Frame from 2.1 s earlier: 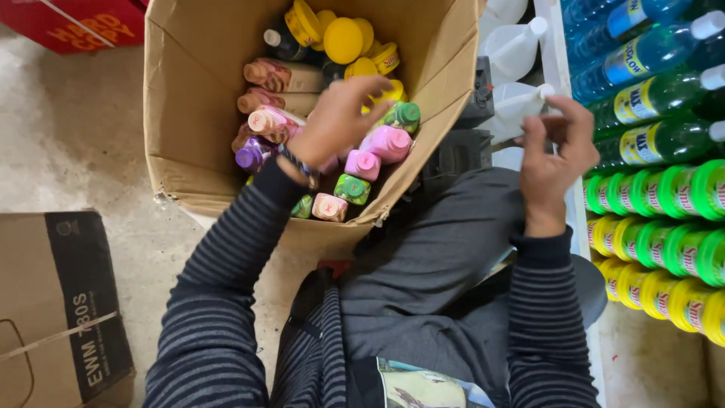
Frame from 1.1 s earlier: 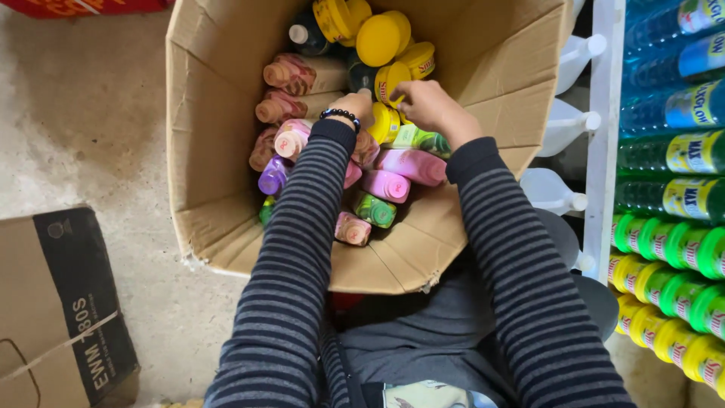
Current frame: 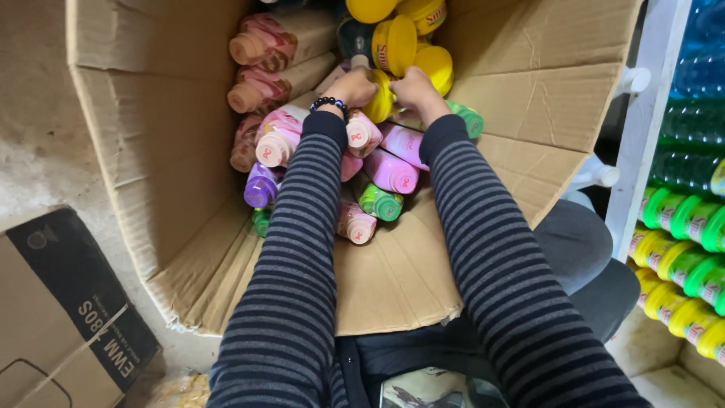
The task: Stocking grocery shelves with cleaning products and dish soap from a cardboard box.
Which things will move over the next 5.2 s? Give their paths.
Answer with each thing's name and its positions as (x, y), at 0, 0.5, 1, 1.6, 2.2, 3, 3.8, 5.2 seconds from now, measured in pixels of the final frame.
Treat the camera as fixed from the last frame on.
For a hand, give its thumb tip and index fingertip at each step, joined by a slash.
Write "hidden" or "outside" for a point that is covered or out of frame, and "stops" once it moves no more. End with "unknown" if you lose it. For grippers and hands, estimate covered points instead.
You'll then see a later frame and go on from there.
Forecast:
yellow Smart dish paste tub: (379, 96) (374, 98) (396, 110) (589, 106) outside outside outside outside
left hand: (373, 86)/(369, 80) (373, 88)/(371, 86) (384, 113)/(393, 75) (588, 99)/(597, 57) outside outside outside outside
right hand: (390, 86)/(395, 82) (379, 102)/(404, 69) (402, 108)/(411, 80) (565, 194)/(691, 133) (698, 320)/outside outside outside outside

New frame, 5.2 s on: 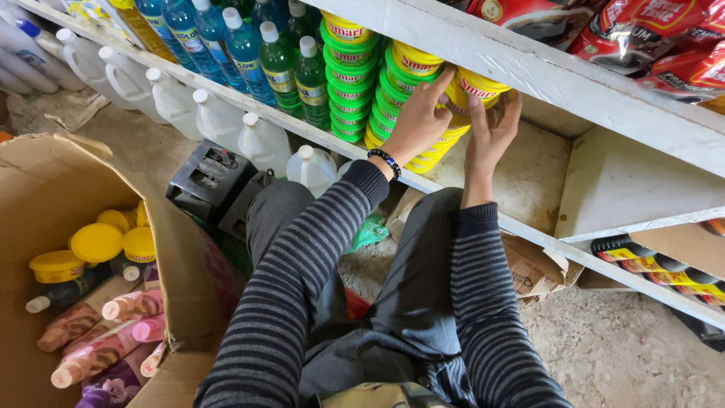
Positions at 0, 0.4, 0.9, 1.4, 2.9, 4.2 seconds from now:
yellow Smart dish paste tub: (479, 86) (478, 88) (473, 105) stops
left hand: (445, 112)/(452, 65) (445, 115)/(451, 65) (380, 171)/(379, 136) (347, 231)/(344, 217) (297, 237)/(295, 232) (16, 324)/outside
right hand: (474, 98)/(506, 78) (472, 101)/(504, 81) (504, 133)/(527, 120) (332, 213)/(328, 201) (276, 238)/(258, 232) (129, 219)/(124, 205)

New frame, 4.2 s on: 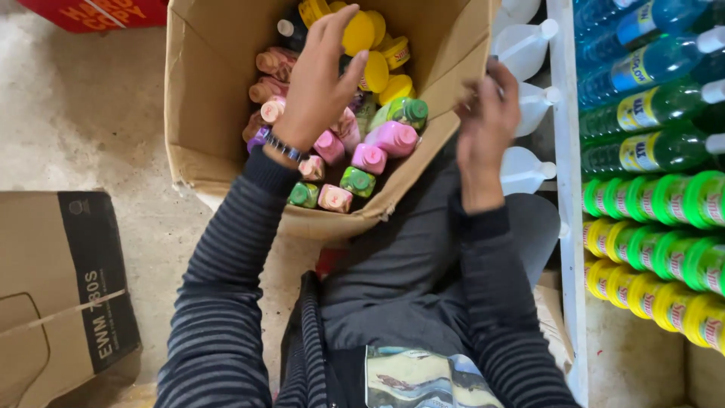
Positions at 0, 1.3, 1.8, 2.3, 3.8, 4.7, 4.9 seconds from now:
yellow Smart dish paste tub: (374, 71) (362, 49) (367, 58) (362, 70) (537, 101) (578, 275) (576, 276)
left hand: (363, 55)/(351, 10) (367, 72)/(351, 70) (372, 64)/(358, 64) (346, 55)/(363, 73) (497, 95)/(499, 105) (589, 263)/(570, 259) (577, 265)/(569, 259)
right hand: (487, 82)/(493, 66) (373, 48)/(374, 36) (369, 65)/(361, 44) (352, 47)/(348, 43) (593, 113)/(585, 84) (606, 304)/(598, 294) (603, 305)/(592, 299)

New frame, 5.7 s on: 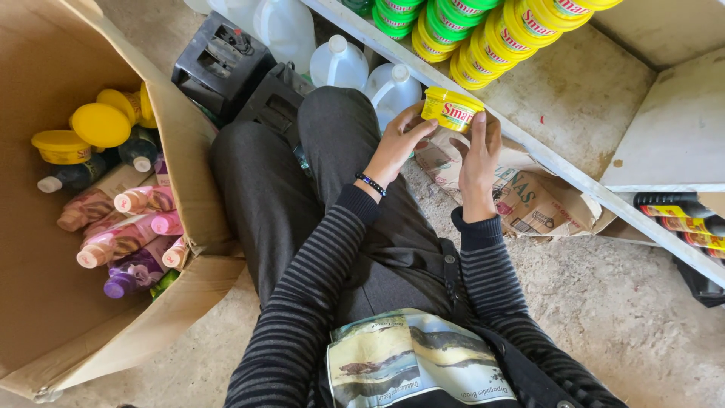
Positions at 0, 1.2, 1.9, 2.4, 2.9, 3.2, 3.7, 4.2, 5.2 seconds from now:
yellow Smart dish paste tub: (452, 111) (469, 124) (487, 103) (481, 83) (487, 69) (497, 63) (507, 60) (505, 56) (503, 48)
left hand: (434, 122)/(428, 103) (449, 134)/(443, 127) (472, 125)/(473, 96) (476, 111)/(474, 92) (477, 110)/(470, 74) (481, 106)/(473, 73) (464, 116)/(479, 76) (463, 111)/(478, 70) (465, 110)/(480, 69)
right hand: (485, 115)/(474, 120) (493, 134)/(482, 127) (493, 113)/(509, 103) (478, 99)/(499, 85) (480, 92)/(491, 82) (488, 92)/(500, 77) (494, 98)/(503, 80) (493, 94)/(502, 72) (493, 89)/(503, 64)

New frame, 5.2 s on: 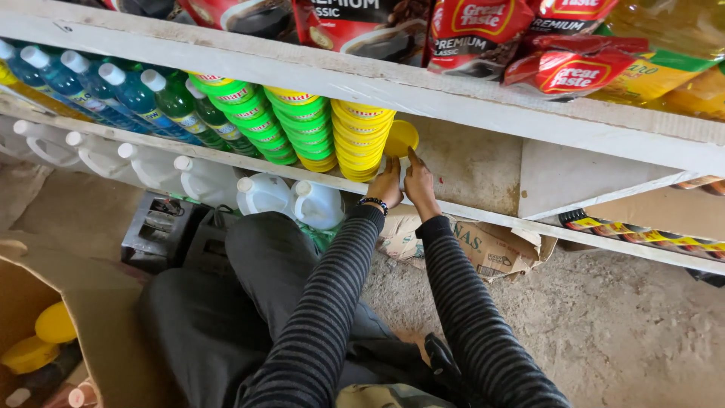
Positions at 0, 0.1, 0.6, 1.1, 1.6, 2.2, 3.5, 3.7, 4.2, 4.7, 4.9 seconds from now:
yellow Smart dish paste tub: (400, 138) (403, 158) stops
yellow Smart dish paste tub: hidden hidden hidden (141, 286) (141, 286) (141, 286) (151, 291) (161, 281) (157, 278) (64, 324) outside
left hand: (398, 189)/(396, 155) (402, 196)/(403, 162) (337, 245)/(334, 217) (141, 351)/(115, 335) outside outside (150, 297)/(157, 301) (166, 290)/(173, 293) (158, 286)/(168, 285) (54, 341)/(74, 331) outside/(8, 368)
right hand: (412, 168)/(412, 146) (417, 172)/(419, 151) (378, 256)/(384, 245) (338, 240)/(348, 241) (231, 243)/(235, 236) (32, 329)/(35, 326) (130, 292)/(136, 282) (145, 284)/(153, 272) (142, 279)/(148, 267) (33, 321)/(36, 306) outside

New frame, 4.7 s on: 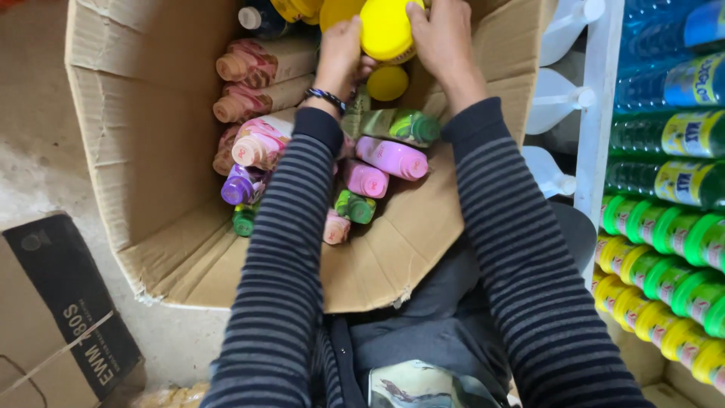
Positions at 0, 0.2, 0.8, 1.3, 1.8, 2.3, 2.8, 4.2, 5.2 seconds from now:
yellow Smart dish paste tub: (390, 27) (387, 21) (536, 115) (587, 216) (606, 281) (619, 320) (599, 328) (649, 314) (662, 275)
left hand: (355, 15)/(368, 30) (347, 1)/(361, 17) (508, 160)/(498, 109) (565, 248)/(553, 187) (589, 289)/(576, 257) (612, 325)/(591, 292) (596, 327)/(586, 309) (624, 313)/(641, 300) (619, 279)/(648, 264)
right hand: (412, 6)/outside (396, 38)/outside (564, 136)/(626, 74) (642, 245)/(652, 204) (623, 315)/(646, 288) (636, 351)/(647, 336) (610, 355)/(615, 341) (642, 330)/(653, 325) (667, 295)/(668, 288)

